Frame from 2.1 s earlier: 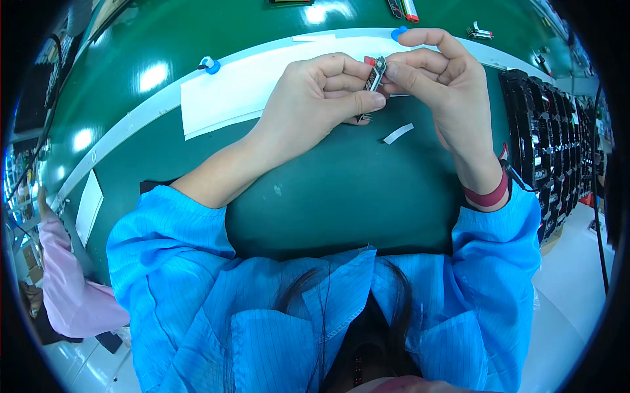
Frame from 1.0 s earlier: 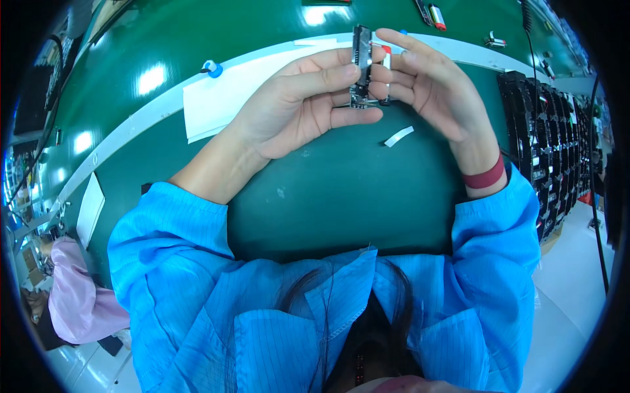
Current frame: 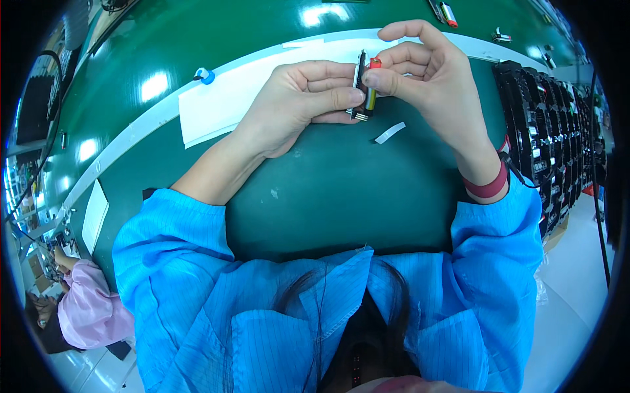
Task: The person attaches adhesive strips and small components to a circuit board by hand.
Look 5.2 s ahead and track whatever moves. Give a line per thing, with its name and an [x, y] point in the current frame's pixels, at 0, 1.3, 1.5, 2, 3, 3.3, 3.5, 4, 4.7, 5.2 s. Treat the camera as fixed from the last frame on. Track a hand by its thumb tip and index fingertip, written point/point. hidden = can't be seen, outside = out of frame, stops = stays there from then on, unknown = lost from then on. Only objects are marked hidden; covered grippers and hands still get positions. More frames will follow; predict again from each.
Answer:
black circuit board with wired battery: [364, 86] [361, 83] [363, 85] outside [338, 3] [344, 5] stops
black circuit board with wired battery: hidden hidden hidden hidden [348, 15] [291, 15] [313, 17] [333, 26] [346, 49] [346, 52]
left hand: [354, 93]/[365, 78] [359, 97]/[371, 85] [353, 97]/[367, 86] [321, 8]/[305, 4] [339, 22]/[339, 20] [284, 14]/[298, 8] [307, 19]/[321, 17] [323, 34]/[332, 23] [330, 44]/[351, 47] [334, 50]/[351, 48]
right hand: [375, 74]/[379, 37] [383, 65]/[380, 32] [388, 64]/[385, 44] [366, 67]/[367, 61] [376, 80]/[365, 64] [369, 58]/[345, 38] [391, 69]/[375, 50] [382, 71]/[369, 55] [388, 39]/[392, 30] [382, 43]/[385, 34]

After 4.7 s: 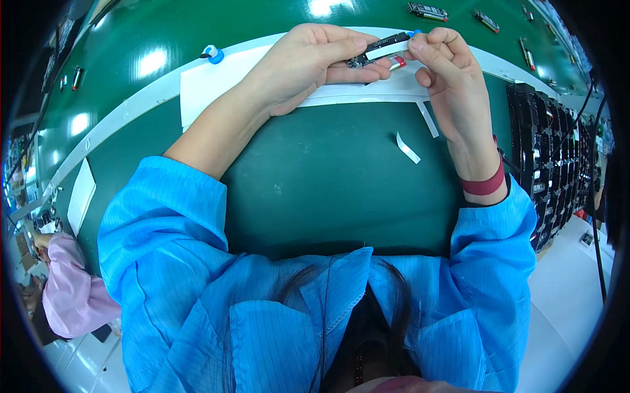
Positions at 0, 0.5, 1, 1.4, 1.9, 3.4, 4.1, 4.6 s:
black circuit board with wired battery: [379, 47] [379, 49] [380, 55] [394, 73] [400, 66] [382, 56] [399, 73] [397, 76]
white adhesive strip: [388, 50] [385, 52] [385, 54] [397, 65] hidden hidden hidden hidden
left hand: [367, 39]/[383, 45] [369, 46]/[382, 46] [370, 52]/[381, 50] [388, 82]/[401, 80] [392, 91]/[395, 62] [370, 56]/[393, 52] [384, 84]/[395, 68] [383, 87]/[394, 71]
right hand: [425, 46]/[428, 38] [416, 48]/[420, 40] [411, 48]/[424, 35] [417, 55]/[424, 28] [417, 53]/[417, 32] [428, 52]/[405, 28] [404, 60]/[415, 23] [403, 60]/[415, 26]

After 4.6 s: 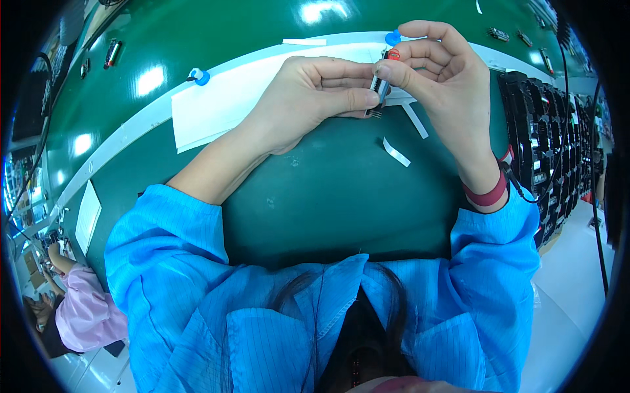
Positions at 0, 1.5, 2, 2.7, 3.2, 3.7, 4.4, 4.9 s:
black circuit board with wired battery: [381, 84] outside [427, 7] stops
black circuit board with wired battery: hidden hidden [144, 35] [378, 63] [351, 32] [363, 46] [351, 37] [381, 115]
white adhesive strip: hidden hidden hidden hidden hidden [407, 83] [395, 86] [391, 76]
left hand: [370, 96]/[381, 77] outside [153, 9]/[146, 8] [362, 58]/[375, 32] [334, 26]/[348, 28] [354, 42]/[362, 44] [330, 35]/[350, 40] [370, 105]/[383, 108]
right hand: [386, 66]/[397, 29] [397, 55]/[392, 38] [390, 60]/[383, 49] [404, 47]/[403, 26] [391, 70]/[369, 56] [423, 73]/[427, 49] [403, 74]/[405, 41] [393, 75]/[366, 51]

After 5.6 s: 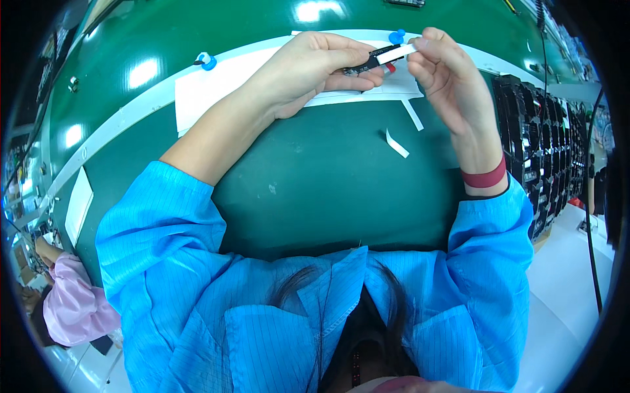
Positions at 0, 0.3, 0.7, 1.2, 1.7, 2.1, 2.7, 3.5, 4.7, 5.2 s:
black circuit board with wired battery: [373, 61] [371, 53] [371, 54] [371, 55] [375, 58] [378, 67] [368, 59] [367, 51] [384, 58] [391, 60]
white adhesive strip: [396, 54] [379, 50] [379, 52] [378, 55] [381, 55] [389, 60] [378, 49] [370, 52] hidden hidden
left hand: [367, 51]/[377, 54] [358, 41]/[375, 48] [359, 41]/[375, 49] [359, 46]/[376, 51] [364, 51]/[377, 51] [376, 60]/[382, 59] [371, 49]/[373, 69] [376, 57]/[372, 56] [382, 83]/[385, 57] [389, 78]/[392, 61]
right hand: [429, 42]/[426, 38] [412, 48]/[412, 44] [412, 48]/[411, 44] [406, 50]/[407, 45] [404, 49]/[411, 42] [405, 61]/[400, 36] [392, 70]/[390, 50] [384, 52]/[396, 35] [409, 46]/[413, 25] [412, 42]/[415, 23]

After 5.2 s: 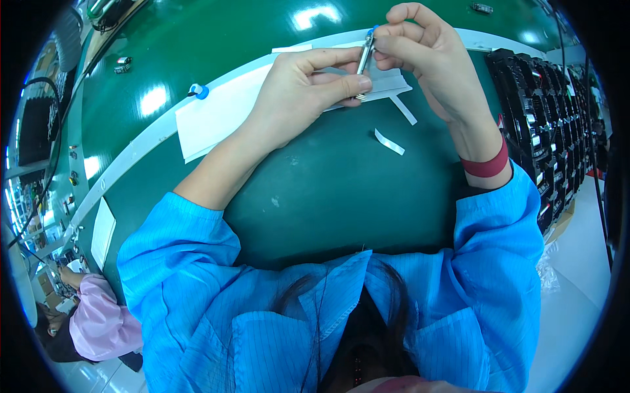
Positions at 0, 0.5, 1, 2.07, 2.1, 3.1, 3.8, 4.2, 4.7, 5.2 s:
black circuit board with wired battery: [365, 61] [338, 40] [339, 46] [372, 71] [371, 72] [372, 74] [338, 26] [261, 10] hidden hidden
black circuit board with wired battery: [123, 65] [123, 65] [123, 65] [123, 65] [123, 65] [123, 65] [173, 22] [188, 12] [263, 13] [270, 78]
left hand: [365, 81]/[369, 62] [320, 35]/[355, 35] [329, 55]/[351, 41] [363, 83]/[367, 71] [363, 83]/[368, 71] [372, 90]/[383, 75] [332, 41]/[326, 21] outside/[168, 7] outside [304, 58]/[315, 49]
right hand: [382, 38]/[383, 18] [397, 18]/outside [381, 37]/[361, 15] [368, 56]/[391, 27] [368, 57]/[393, 29] [398, 51]/[399, 36] [377, 49]/[380, 20] [362, 58]/[359, 39] [389, 76]/[380, 65] [374, 82]/[356, 76]

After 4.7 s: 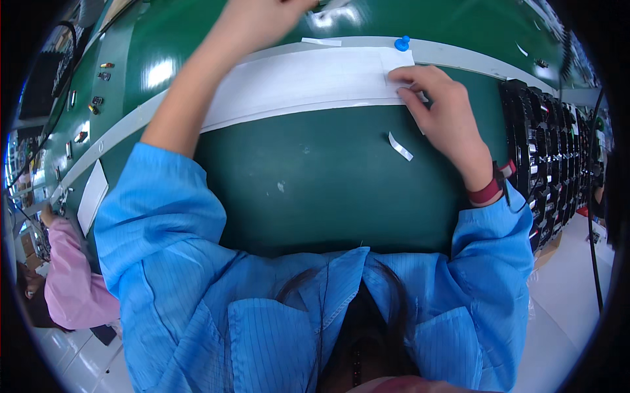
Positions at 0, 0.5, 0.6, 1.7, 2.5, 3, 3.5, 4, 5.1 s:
black circuit board with wired battery: [319, 6] [333, 56] [322, 61] [368, 139] [324, 117] [283, 124] [245, 123] [177, 145] [113, 161]
white adhesive strip: hidden hidden hidden [490, 39] [363, 64] [350, 67] [326, 67] [295, 79] [232, 84]
left hand: outside [337, 56]/[348, 51] [337, 55]/[348, 49] [376, 106]/[392, 87] [334, 63]/[360, 60] [320, 63]/[350, 61] [294, 66]/[327, 62] [274, 90]/[299, 73] [223, 90]/[243, 102]
right hand: [409, 89]/[402, 77] [395, 91]/[380, 83] [394, 98]/[381, 87] [517, 40]/[517, 27] [402, 57]/[406, 48] [389, 57]/[398, 49] [365, 59]/[373, 53] [322, 66]/[335, 49] [249, 105]/[227, 88]

